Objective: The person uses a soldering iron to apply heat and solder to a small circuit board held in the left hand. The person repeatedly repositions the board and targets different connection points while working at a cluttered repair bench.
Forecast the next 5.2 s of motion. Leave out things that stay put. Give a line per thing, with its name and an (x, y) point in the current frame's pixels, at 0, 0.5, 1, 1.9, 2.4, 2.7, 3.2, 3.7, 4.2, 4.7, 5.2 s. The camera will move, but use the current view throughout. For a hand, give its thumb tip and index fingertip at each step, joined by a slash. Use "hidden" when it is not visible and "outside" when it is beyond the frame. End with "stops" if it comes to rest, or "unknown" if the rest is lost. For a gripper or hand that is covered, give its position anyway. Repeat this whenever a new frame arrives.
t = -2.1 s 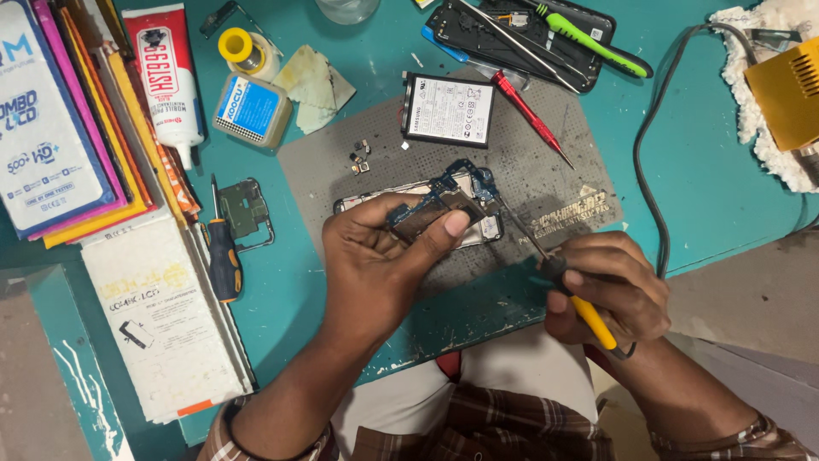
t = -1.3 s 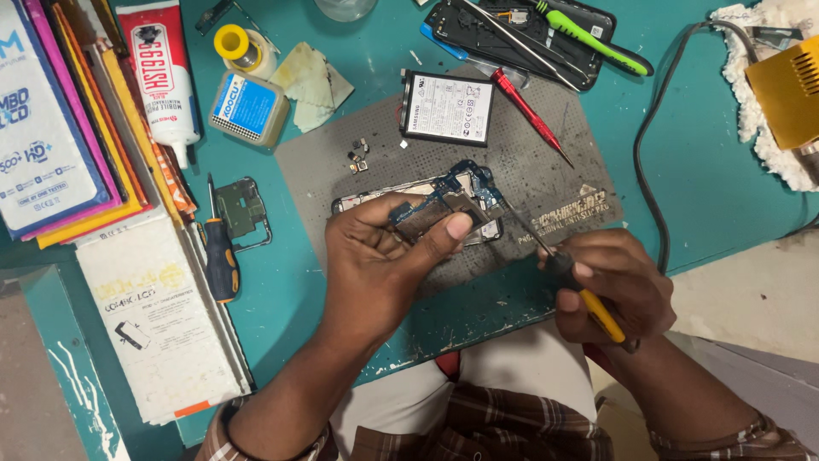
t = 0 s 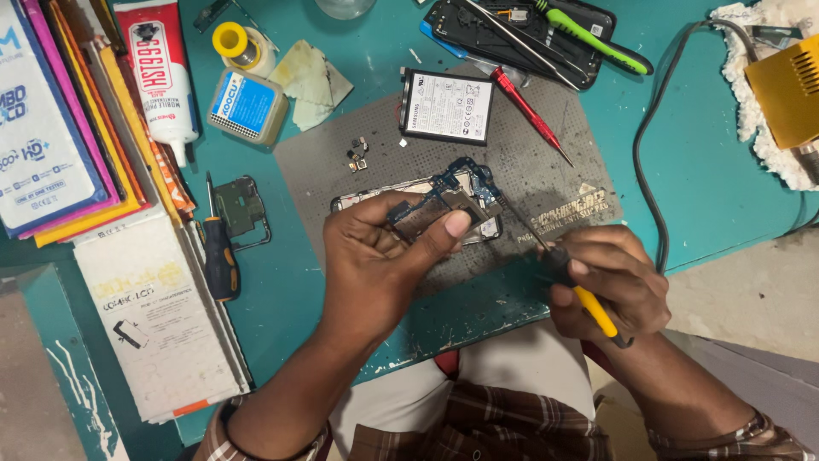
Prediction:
blue phone circuit board: (444, 202) (448, 207) (448, 210) (448, 211) (449, 211) (463, 221) (485, 252) (486, 255) (484, 259) (451, 224) (439, 193)
yellow-handled soldering iron: (564, 270) (561, 266) (553, 270) (553, 269) (553, 270) (609, 225) (601, 205) (602, 203) (602, 202) (599, 228) (554, 261)
left hand: (456, 223)/(452, 209) (462, 227)/(456, 219) (462, 228)/(456, 225) (462, 229)/(459, 226) (462, 232)/(459, 225) (477, 236)/(472, 225) (498, 269)/(494, 254) (499, 275)/(497, 254) (498, 279)/(496, 258) (463, 240)/(460, 229) (446, 205)/(449, 188)
right hand: (555, 285)/(579, 264) (547, 280)/(570, 259) (538, 270)/(559, 266) (540, 274)/(560, 271) (543, 276)/(565, 273) (591, 272)/(605, 228) (532, 264)/(592, 201) (536, 264)/(597, 200) (531, 264)/(593, 199) (600, 288)/(591, 224) (558, 292)/(562, 253)

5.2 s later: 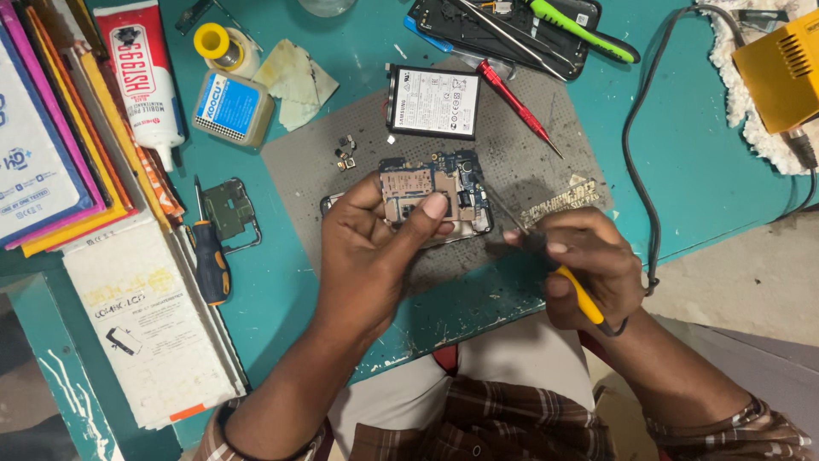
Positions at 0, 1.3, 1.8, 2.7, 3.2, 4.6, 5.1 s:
blue phone circuit board: (429, 190) (446, 211) (448, 209) (429, 196) (445, 210) (435, 204) (429, 188)
yellow-handled soldering iron: (546, 254) (551, 243) (549, 241) (539, 255) (548, 245) (577, 235) (547, 261)
left hand: (436, 201)/(439, 184) (459, 228)/(455, 204) (460, 224)/(455, 201) (441, 211)/(434, 192) (457, 225)/(454, 200) (452, 218)/(449, 201) (434, 207)/(421, 183)
right hand: (552, 285)/(555, 245) (550, 264)/(558, 238) (547, 262)/(560, 239) (538, 269)/(545, 251) (546, 264)/(555, 240) (586, 284)/(574, 236) (550, 286)/(553, 252)

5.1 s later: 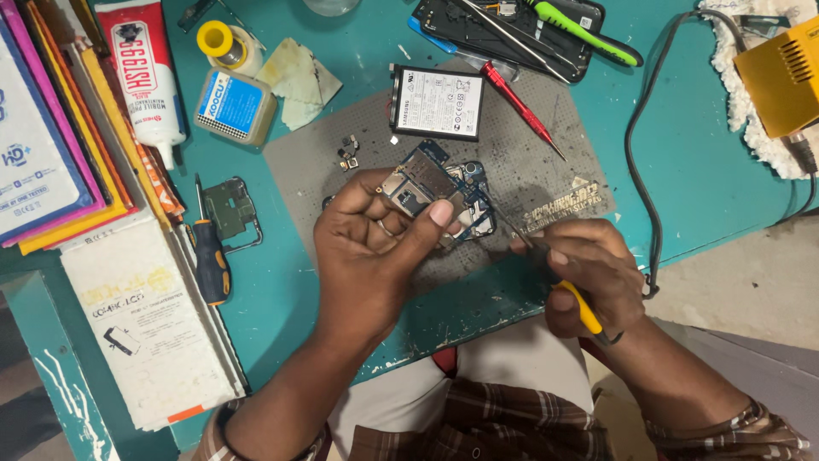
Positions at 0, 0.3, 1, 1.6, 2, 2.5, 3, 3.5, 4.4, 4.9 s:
blue phone circuit board: (431, 190) (431, 190) (433, 187) (449, 182) (460, 160) (471, 163) stops
yellow-handled soldering iron: (548, 264) (544, 263) (556, 267) (568, 261) (555, 259) (538, 260) (535, 261) (533, 272) (551, 259) (532, 267)
left hand: (437, 209)/(423, 185) (439, 210)/(425, 183) (435, 211)/(433, 189) (436, 206)/(426, 159) (434, 204)/(428, 155) (430, 203)/(424, 189) (436, 214)/(431, 198) stops
right hand: (551, 289)/(554, 254) (548, 289)/(547, 253) (573, 298)/(566, 254) (584, 295)/(581, 246) (562, 291)/(564, 248) (540, 281)/(543, 252) (534, 275)/(537, 255) (520, 271)/(521, 263) (575, 287)/(555, 240) (516, 273)/(523, 267)

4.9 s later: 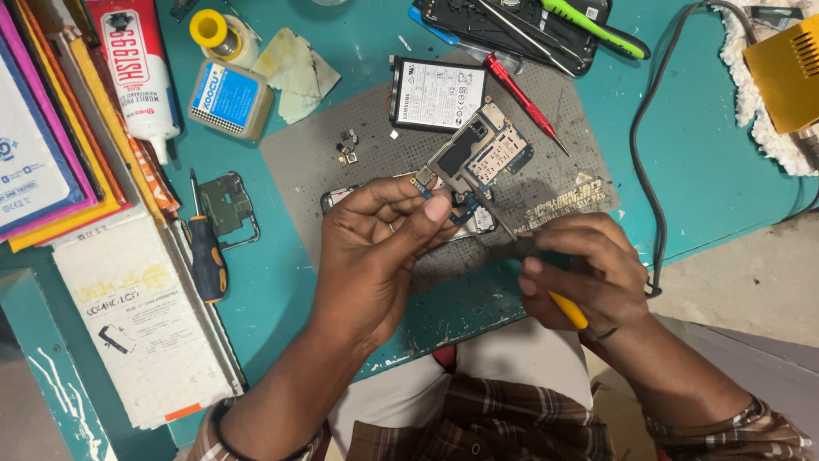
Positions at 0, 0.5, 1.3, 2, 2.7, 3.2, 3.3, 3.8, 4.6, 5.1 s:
blue phone circuit board: (477, 158) (475, 156) (473, 155) (470, 156) (502, 191) (521, 219) (519, 218) (505, 224) (454, 192) (457, 217)
yellow-handled soldering iron: (534, 264) (531, 265) (531, 265) (527, 270) (624, 171) (608, 173) (604, 171) (581, 187) (577, 296) (558, 313)
left hand: (433, 207)/(426, 192) (432, 208)/(421, 194) (431, 209)/(425, 194) (431, 209)/(423, 197) (460, 226)/(450, 207) (473, 252)/(468, 231) (473, 252)/(468, 231) (490, 273)/(482, 214) (435, 222)/(434, 197) (433, 243)/(431, 218)
right hand: (517, 269)/(524, 263) (515, 272)/(522, 264) (512, 272)/(522, 259) (505, 276)/(514, 270) (541, 259)/(614, 173) (511, 253)/(588, 174) (514, 248)/(583, 175) (546, 225)/(557, 199) (558, 300)/(577, 283) (544, 311)/(574, 306)

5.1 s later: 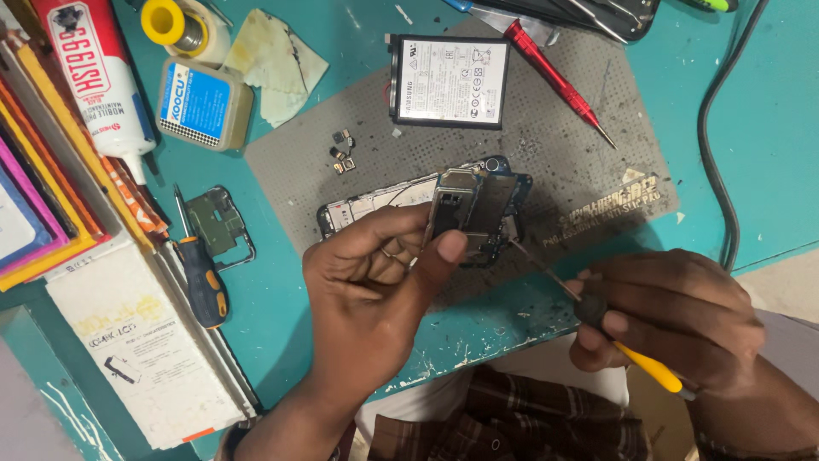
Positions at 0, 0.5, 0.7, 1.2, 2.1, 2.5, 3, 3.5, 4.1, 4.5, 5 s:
left hand: (450, 245)/(447, 217) (453, 254)/(445, 224) stops

